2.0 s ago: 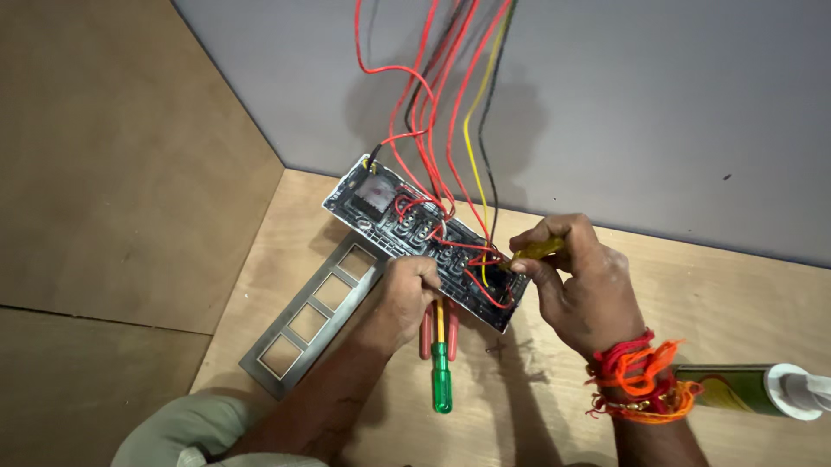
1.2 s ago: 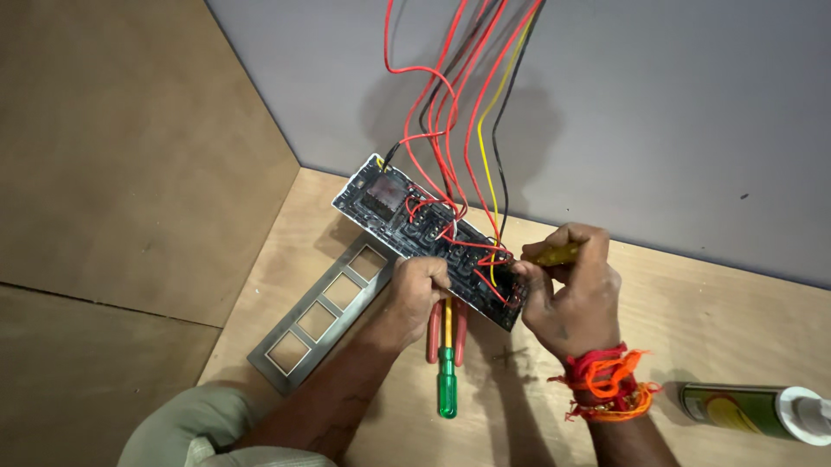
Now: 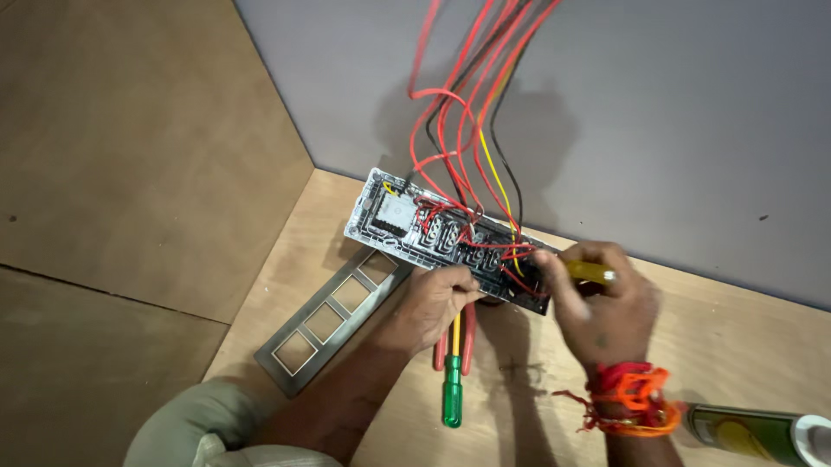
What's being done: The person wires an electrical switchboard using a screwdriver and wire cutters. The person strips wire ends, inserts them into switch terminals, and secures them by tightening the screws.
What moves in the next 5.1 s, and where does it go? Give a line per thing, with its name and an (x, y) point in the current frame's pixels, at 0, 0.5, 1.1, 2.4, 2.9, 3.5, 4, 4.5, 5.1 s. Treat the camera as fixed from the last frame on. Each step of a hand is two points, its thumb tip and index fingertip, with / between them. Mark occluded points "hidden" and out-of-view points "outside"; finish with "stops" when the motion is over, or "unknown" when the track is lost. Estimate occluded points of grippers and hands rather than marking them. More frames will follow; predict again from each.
yellow-handled screwdriver: (575, 269) (621, 255) (608, 261) (577, 262) (575, 262) (589, 266) (587, 260) (591, 257) (595, 256)
left hand: (471, 282)/(468, 266) (465, 272)/(465, 252) (468, 272)/(465, 249) (475, 279)/(465, 262) (472, 277)/(466, 264) (470, 283)/(464, 263) (468, 279)/(458, 258) stops
right hand: (543, 256)/(569, 258) (598, 242)/(654, 221) (581, 248)/(632, 225) (555, 266)/(584, 233) (553, 264)/(581, 240) (564, 250)/(602, 249) (565, 260)/(603, 235) (571, 255)/(613, 227) (570, 253)/(615, 226)

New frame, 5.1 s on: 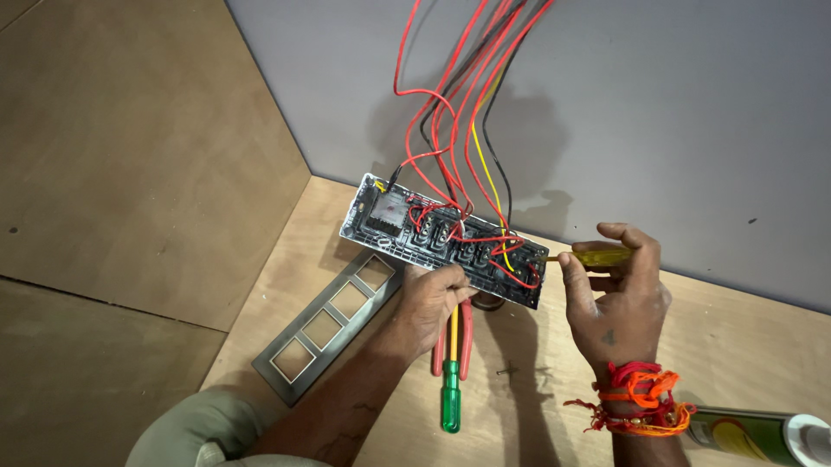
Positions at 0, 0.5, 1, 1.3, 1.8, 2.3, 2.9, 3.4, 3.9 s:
left hand: (464, 275)/(458, 254) (467, 273)/(459, 257) (465, 276)/(458, 257) (466, 277)/(458, 259) (465, 279)/(459, 245) (466, 281)/(457, 255) (469, 280)/(459, 264) (471, 284)/(469, 268) (470, 288)/(462, 267)
right hand: (565, 254)/(610, 227) (565, 256)/(603, 231) (562, 255)/(600, 231) (564, 256)/(602, 232) (563, 257)/(601, 233) (560, 260)/(596, 229) (584, 248)/(625, 245) (587, 242)/(616, 242) (578, 245)/(604, 244)

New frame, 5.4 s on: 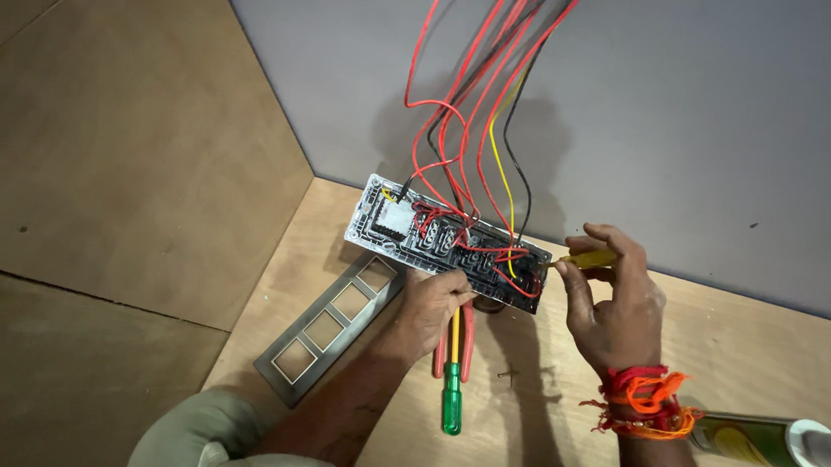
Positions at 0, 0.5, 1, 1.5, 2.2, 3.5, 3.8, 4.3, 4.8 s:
right hand: (562, 263)/(596, 225) (554, 266)/(587, 225) (557, 268)/(586, 241) (554, 267)/(582, 243) stops

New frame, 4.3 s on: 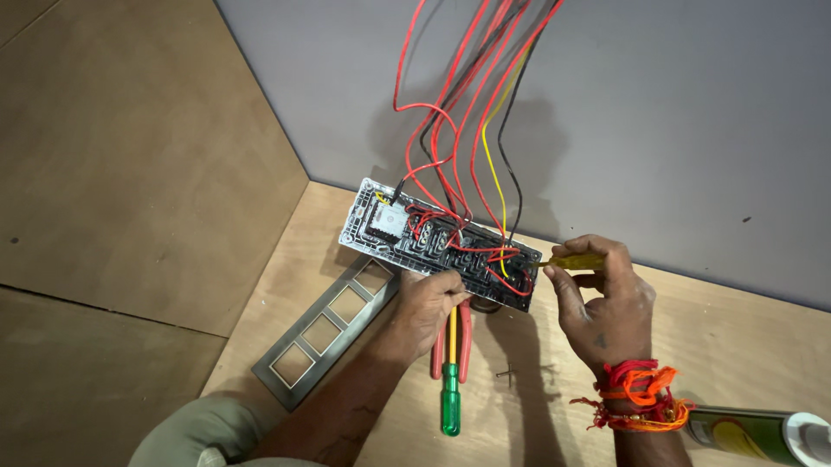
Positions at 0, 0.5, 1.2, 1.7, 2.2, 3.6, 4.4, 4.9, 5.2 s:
black switchboard with attached wires: (439, 244) (439, 245) (441, 246) (441, 244) (441, 245) (452, 245) stops
yellow-handled screwdriver: (567, 262) (567, 263) (568, 264) (568, 264) (566, 265) (577, 262) (570, 261) (548, 264) (553, 262)
left hand: (461, 282)/(454, 259) (463, 283)/(456, 261) (464, 283)/(454, 261) (463, 281)/(455, 265) (463, 284)/(452, 257) (441, 262)/(471, 258) (446, 264)/(465, 257) (453, 264)/(469, 258) (456, 264)/(474, 258)

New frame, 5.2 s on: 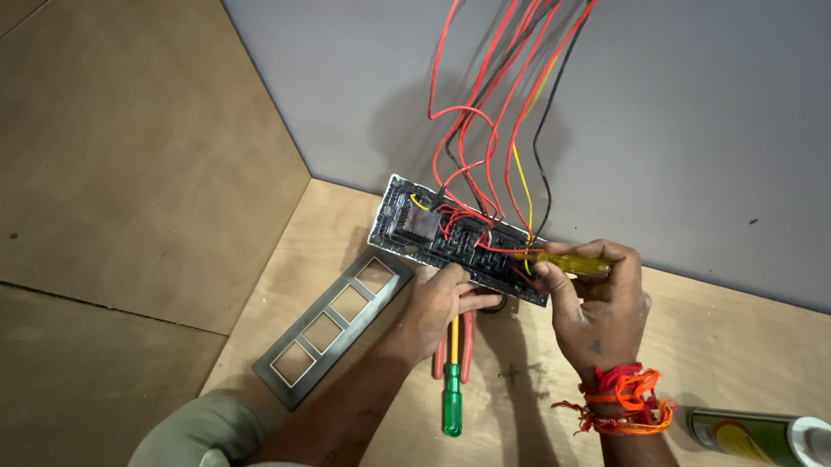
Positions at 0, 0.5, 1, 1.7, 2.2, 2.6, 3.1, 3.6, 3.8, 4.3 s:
black switchboard with attached wires: (464, 241) (469, 243) (460, 242) (450, 239) (448, 241) (449, 239) (455, 241) (465, 252) (468, 252) (475, 258)
yellow-handled screwdriver: (561, 262) (553, 266) (545, 268) (533, 278) (531, 282) (521, 289) (551, 287) (575, 278) (582, 274) (591, 279)
left hand: (462, 264)/(479, 258) (479, 269)/(487, 250) (472, 275)/(474, 241) (465, 273)/(469, 255) (463, 272)/(465, 251) (467, 273)/(460, 260) (471, 275)/(471, 264) (459, 276)/(468, 280) (463, 276)/(473, 278) (467, 287)/(479, 292)
right hand: (547, 261)/(581, 251) (529, 263)/(571, 251) (529, 277)/(551, 263) (519, 282)/(536, 272) (515, 282)/(525, 265) (511, 286)/(522, 275) (525, 282)/(549, 279) (550, 269)/(566, 263) (559, 260)/(574, 258) (579, 267)/(589, 267)

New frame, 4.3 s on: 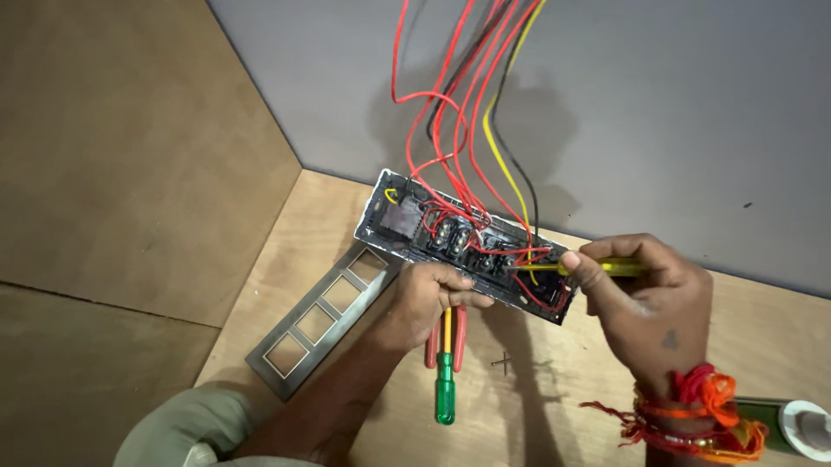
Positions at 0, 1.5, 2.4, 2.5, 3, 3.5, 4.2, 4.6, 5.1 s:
black switchboard with attached wires: (466, 246) (476, 257) (487, 267) (484, 263) (472, 248) (462, 244) stops
yellow-handled screwdriver: (584, 267) (573, 268) (592, 250) (598, 247) (580, 243) (545, 251) (527, 260) (516, 262) (535, 269)
left hand: (458, 277)/(470, 282) (473, 290)/(473, 299) (481, 299)/(483, 308) (475, 295)/(482, 303) (469, 280)/(483, 284) (470, 280)/(485, 285) (469, 282)/(484, 279) (472, 279)/(486, 274) (480, 282)/(494, 270)
right hand: (572, 255)/(582, 254) (562, 255)/(579, 262) (594, 233)/(603, 237) (599, 234)/(616, 226) (588, 240)/(603, 229) (549, 249)/(567, 239) (504, 264)/(543, 229) (511, 265)/(544, 262) (539, 266)/(569, 278)

